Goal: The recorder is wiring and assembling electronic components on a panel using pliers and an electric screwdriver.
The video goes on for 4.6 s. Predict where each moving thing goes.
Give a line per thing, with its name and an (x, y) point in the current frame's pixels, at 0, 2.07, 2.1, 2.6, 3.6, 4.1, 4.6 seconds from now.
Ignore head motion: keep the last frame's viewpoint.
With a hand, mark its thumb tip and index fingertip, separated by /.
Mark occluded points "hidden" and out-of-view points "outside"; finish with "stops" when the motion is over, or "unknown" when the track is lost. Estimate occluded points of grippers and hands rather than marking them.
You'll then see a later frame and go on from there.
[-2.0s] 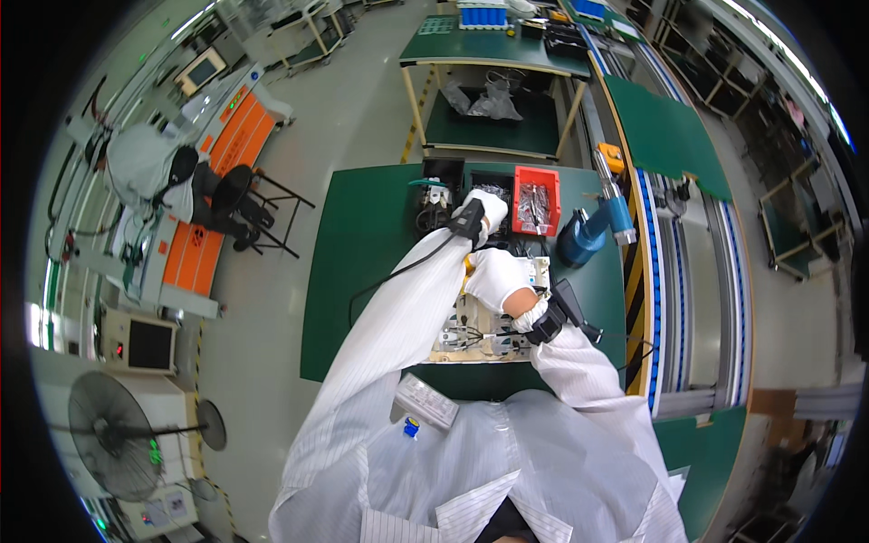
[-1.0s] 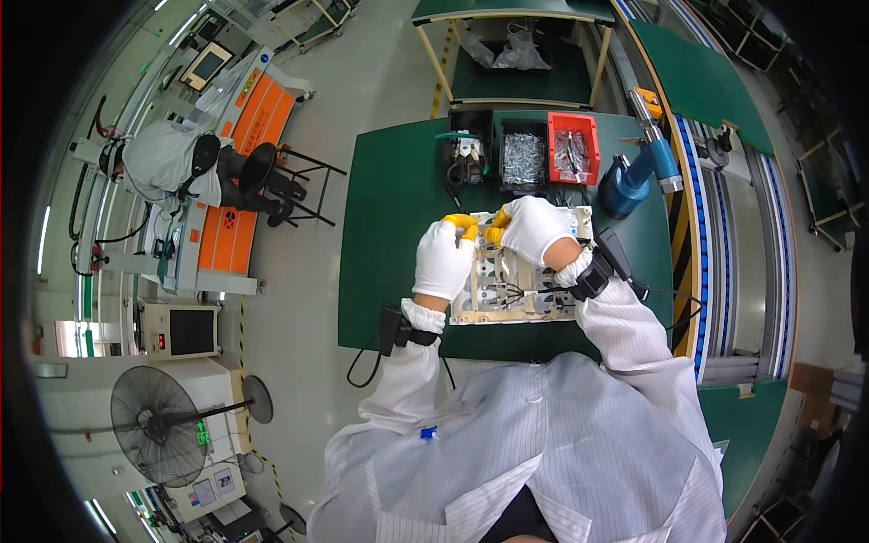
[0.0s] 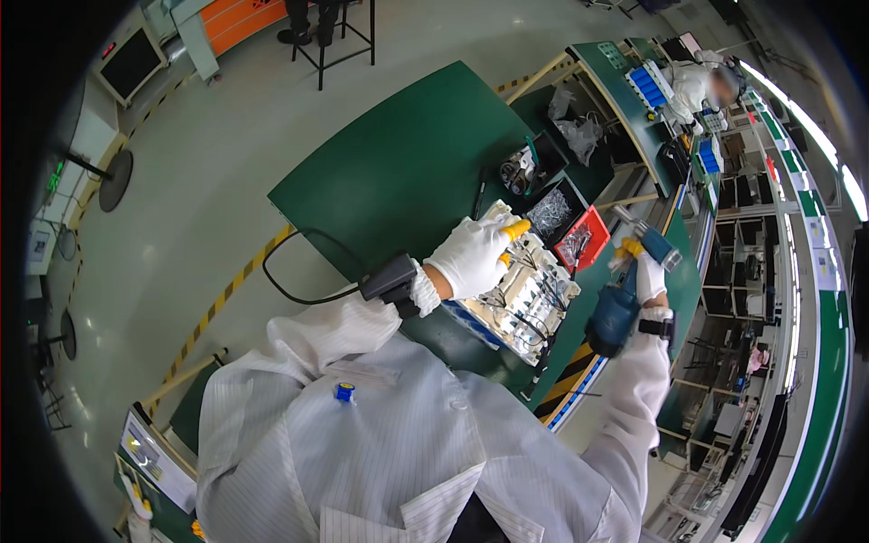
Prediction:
blue pneumatic rivet gun: (634, 276) (612, 285) (612, 285) (605, 281) (592, 255) (607, 291) (609, 291)
left hand: (502, 254)/(518, 225) (510, 256)/(519, 229) (509, 258)/(519, 231) (507, 255)/(521, 231) (492, 243)/(494, 224) (498, 237)/(494, 230) (503, 233)/(496, 224)
right hand: (633, 244)/(622, 243) (572, 270)/(570, 272) (571, 270)/(570, 271) (568, 266)/(571, 269) (558, 251)/(561, 257) (604, 263)/(596, 270) (605, 263)/(599, 269)

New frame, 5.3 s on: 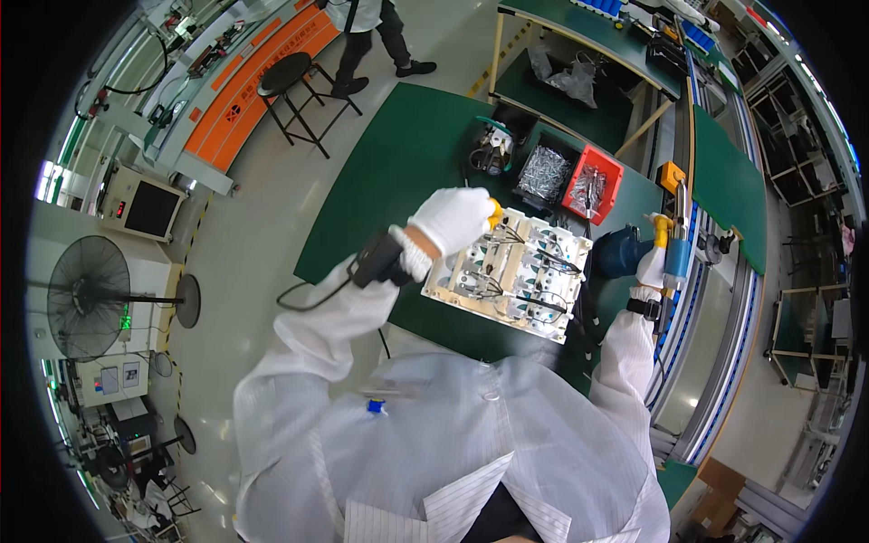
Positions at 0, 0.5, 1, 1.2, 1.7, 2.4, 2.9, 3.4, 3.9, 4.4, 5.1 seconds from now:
black marker pen: (466, 179) (466, 179) (466, 179) (466, 179) (466, 179) (448, 184) (571, 223) (607, 218) (589, 214) (585, 231) (583, 262)
left hand: (481, 225)/(475, 220) (489, 244)/(484, 239) (491, 246)/(490, 234) (492, 245)/(491, 233) (434, 201)/(429, 191) (452, 191)/(441, 196) (520, 267)/(516, 245) (345, 196)/(327, 199) (332, 187)/(326, 203) stops
right hand: (660, 223)/(659, 212) (624, 266)/(638, 261) (546, 257)/(546, 247) (541, 256)/(543, 247) (541, 257)/(543, 248) (560, 253)/(562, 241) (544, 253)/(542, 247) (560, 215)/(566, 208) (555, 220)/(564, 221) (546, 245)/(555, 249) (542, 273)/(553, 281)

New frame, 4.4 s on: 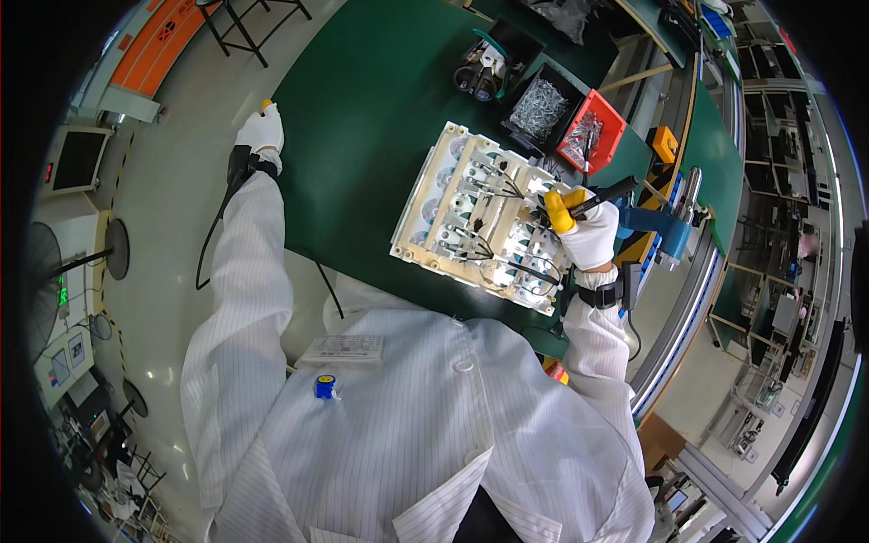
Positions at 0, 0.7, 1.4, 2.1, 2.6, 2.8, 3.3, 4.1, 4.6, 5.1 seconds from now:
black marker pen: (597, 198) (591, 233) (572, 259) (560, 119) (561, 123) (555, 121) (554, 130) (541, 145) (536, 180) (532, 187)
right hand: (544, 200)/(552, 206) (534, 232)/(546, 243) (517, 261)/(534, 271) (507, 140)/(518, 136) (506, 145)/(514, 138) (503, 149)/(512, 146) (496, 154)/(507, 155) (484, 171)/(501, 170) (471, 201)/(488, 206) (469, 212)/(483, 211)

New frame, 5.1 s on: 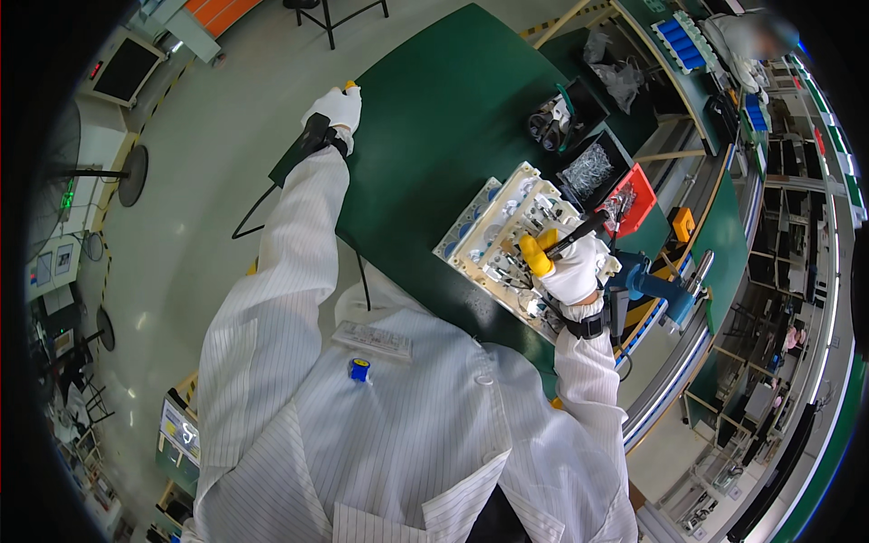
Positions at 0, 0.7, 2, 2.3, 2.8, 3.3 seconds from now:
black marker pen: (573, 236) (572, 240) (559, 247) (568, 200) (498, 144) (498, 144)
left hand: (352, 85)/(337, 98) (353, 85)/(339, 97) (352, 86)/(339, 97) (350, 84)/(338, 97) (412, 111)/(410, 81) (535, 284)/(538, 272)
right hand: (522, 243)/(532, 245) (517, 251)/(528, 253) (508, 258)/(521, 261) (530, 173)/(538, 157) (614, 229)/(631, 210) (591, 287)/(581, 277)

